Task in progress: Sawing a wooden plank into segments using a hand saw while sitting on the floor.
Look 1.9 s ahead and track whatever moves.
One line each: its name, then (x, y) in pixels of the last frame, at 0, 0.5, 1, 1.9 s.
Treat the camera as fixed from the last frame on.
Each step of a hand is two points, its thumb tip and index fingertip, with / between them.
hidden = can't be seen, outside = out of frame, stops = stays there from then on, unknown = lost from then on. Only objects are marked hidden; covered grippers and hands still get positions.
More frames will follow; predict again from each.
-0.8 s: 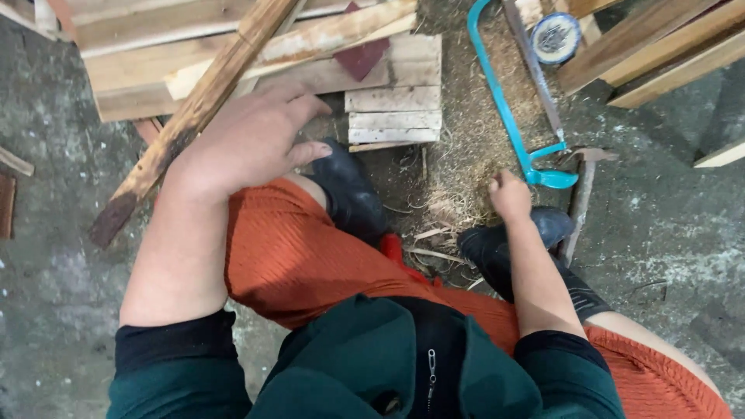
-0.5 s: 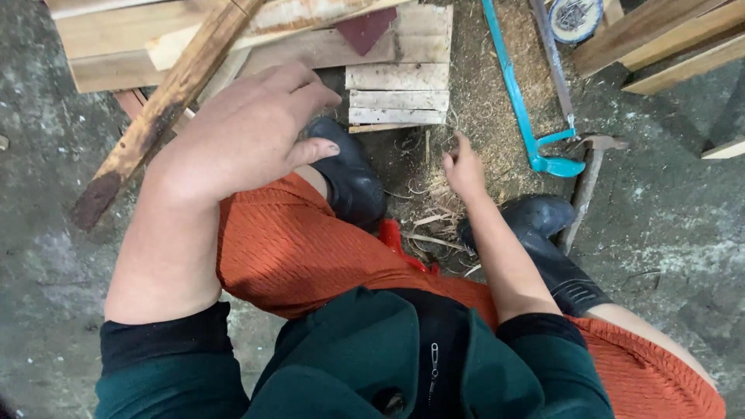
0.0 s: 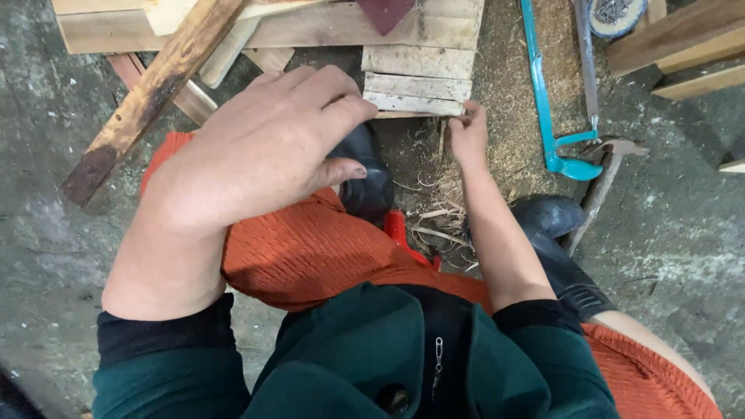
left hand: (348, 171)/(363, 113) (347, 176)/(372, 108) (434, 365)/(472, 340) (394, 238)/(415, 192)
right hand: (454, 123)/(466, 104) (464, 122)/(466, 108) (456, 154)/(471, 136) (463, 165)/(475, 147)

